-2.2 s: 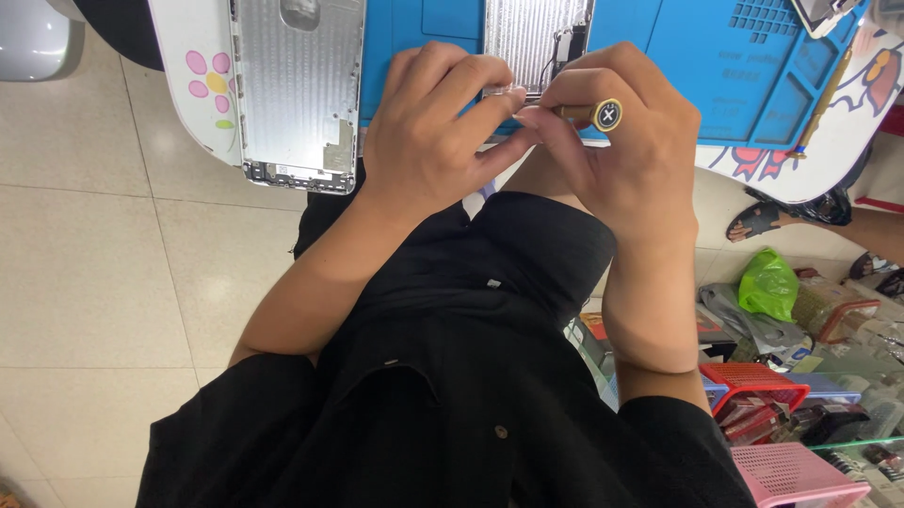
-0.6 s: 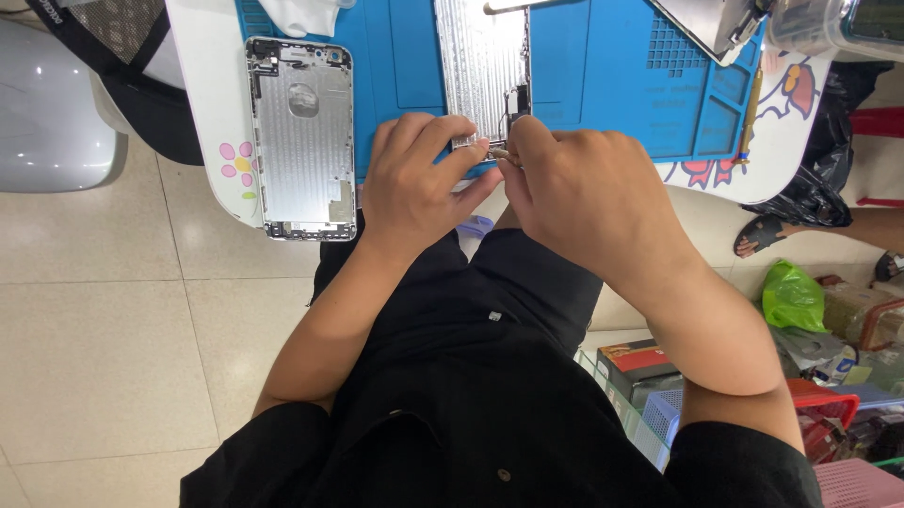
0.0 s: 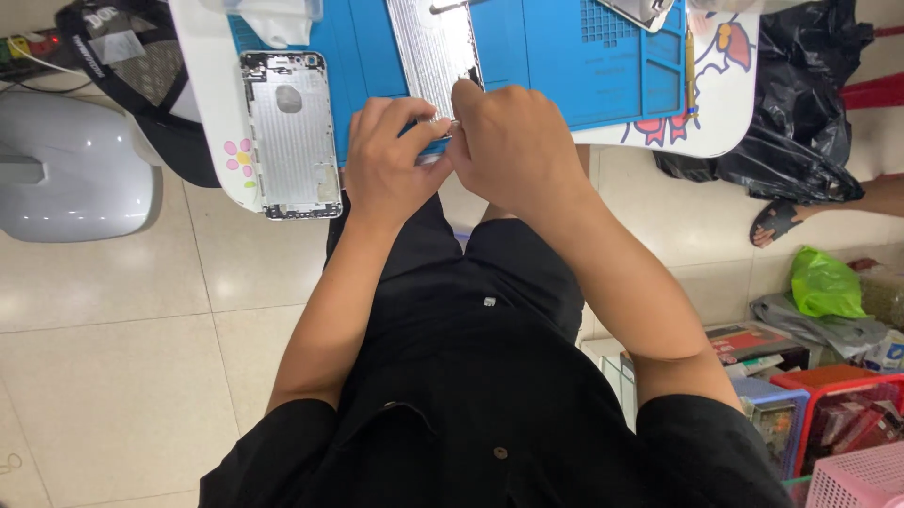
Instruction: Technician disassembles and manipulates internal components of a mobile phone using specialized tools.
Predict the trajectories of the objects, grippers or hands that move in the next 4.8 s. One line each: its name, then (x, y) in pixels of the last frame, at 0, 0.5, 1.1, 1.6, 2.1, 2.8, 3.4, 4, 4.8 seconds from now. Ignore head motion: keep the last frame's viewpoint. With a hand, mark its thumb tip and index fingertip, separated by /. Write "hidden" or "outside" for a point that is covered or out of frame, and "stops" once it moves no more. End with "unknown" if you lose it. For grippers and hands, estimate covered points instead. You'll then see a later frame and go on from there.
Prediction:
gold precision screwdriver: (494, 113) (538, 114) (567, 45) (539, 59) (516, 78) (533, 212) (561, 211) (540, 95) outside
silver phone back housing: (292, 135) (292, 135) (292, 135) (292, 135) (292, 135) (273, 128) (475, 224) (439, 203) (450, 197)
perforated silver tweezers: (452, 6) (452, 6) (452, 6) (452, 6) (452, 6) (452, 6) (452, 6) (452, 6) outside
left hand: (449, 139)/(441, 129) (458, 147)/(431, 103) (455, 139)/(434, 95) (453, 129)/(448, 107) (384, 137)/(362, 93) (303, 141)/(269, 106) (463, 195)/(519, 168) (415, 174)/(483, 164) (425, 161)/(495, 169)
right hand: (460, 130)/(476, 127) (534, 121)/(529, 103) (566, 88)/(555, 52) (534, 85)/(551, 50) (517, 88)/(520, 54) (535, 222)/(531, 197) (562, 223)/(555, 200) (526, 97)/(523, 102) outside

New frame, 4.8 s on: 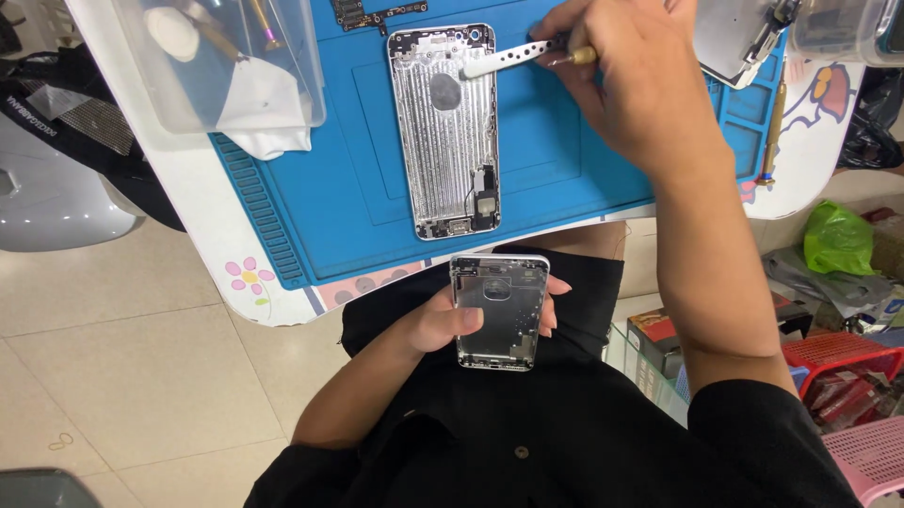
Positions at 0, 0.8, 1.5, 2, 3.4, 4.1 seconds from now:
gold precision screwdriver: (572, 58) (651, 273) (659, 307) (674, 245) (672, 106) (639, 125)
silver phone back housing: (499, 312) (511, 297) (534, 257) (570, 172) (583, 185) (583, 185)
left hand: (477, 319)/(553, 284) (471, 262)/(569, 249) (535, 259)/(567, 225) (570, 278)/(596, 234) (593, 226)/(593, 176) (591, 236)/(590, 185)
right hand: (559, 59)/(591, 58) (604, 277)/(635, 292) (607, 309)/(636, 321) (624, 242)/(653, 262) (650, 108)/(637, 96) (621, 133)/(617, 106)

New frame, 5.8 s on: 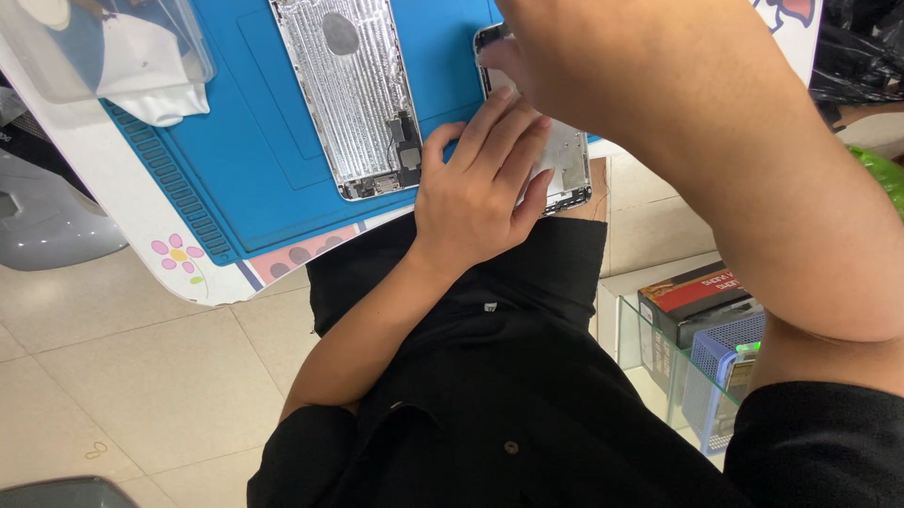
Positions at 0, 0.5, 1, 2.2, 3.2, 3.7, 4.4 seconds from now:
gold precision screwdriver: hidden hidden outside outside outside (572, 2) (588, 15)
left hand: (544, 171)/(542, 121) (545, 170)/(544, 122) (544, 168)/(542, 122) (496, 76)/outside (532, 146)/(522, 78) (574, 169)/(553, 99) (569, 166)/(553, 96)

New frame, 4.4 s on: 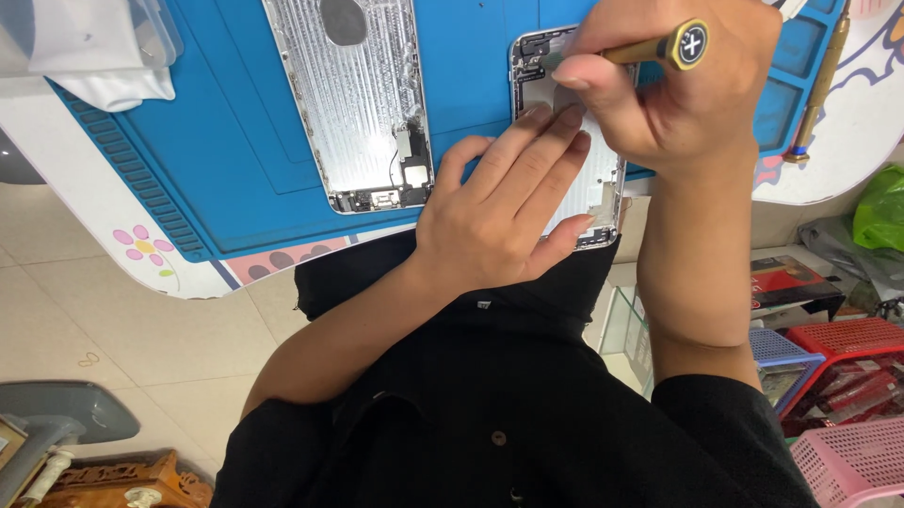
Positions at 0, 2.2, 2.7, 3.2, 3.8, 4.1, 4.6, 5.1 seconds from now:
gold precision screwdriver: (638, 52) hidden hidden (661, 70) (658, 59) (660, 62) (644, 85) (590, 79)
left hand: (581, 217)/(576, 135) (570, 216)/(560, 153) (569, 213)/(563, 153) (570, 211)/(567, 154) (570, 206)/(570, 141) (570, 208)/(570, 141) (569, 210)/(570, 148) (564, 217)/(569, 156)

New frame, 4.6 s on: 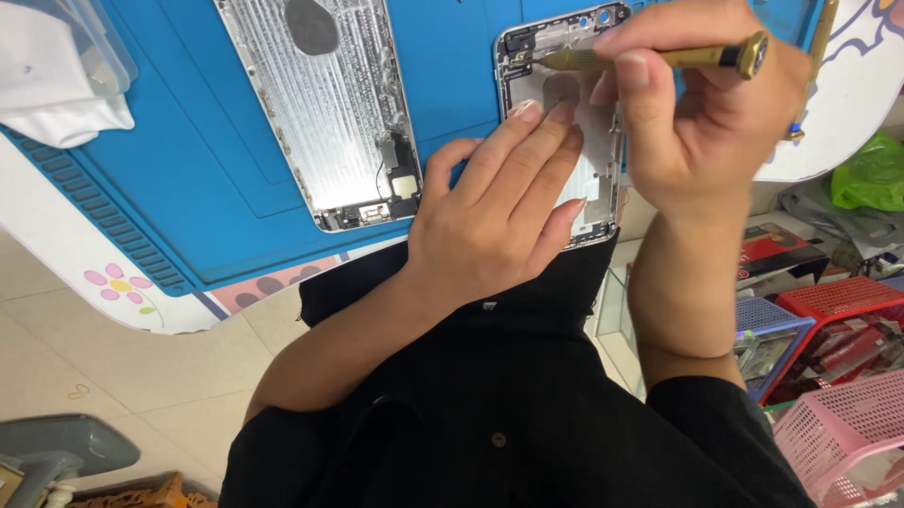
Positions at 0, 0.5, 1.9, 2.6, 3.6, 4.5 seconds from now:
gold precision screwdriver: (653, 59) (598, 56) hidden (625, 9) (641, 0) hidden
left hand: (573, 200)/(571, 133) (568, 207)/(571, 142) (566, 211)/(559, 150) (496, 170)/(469, 92) (491, 97)/outside (473, 89)/(471, 1)
right hand: (638, 45)/(628, 39) (625, 85)/(623, 70) unknown

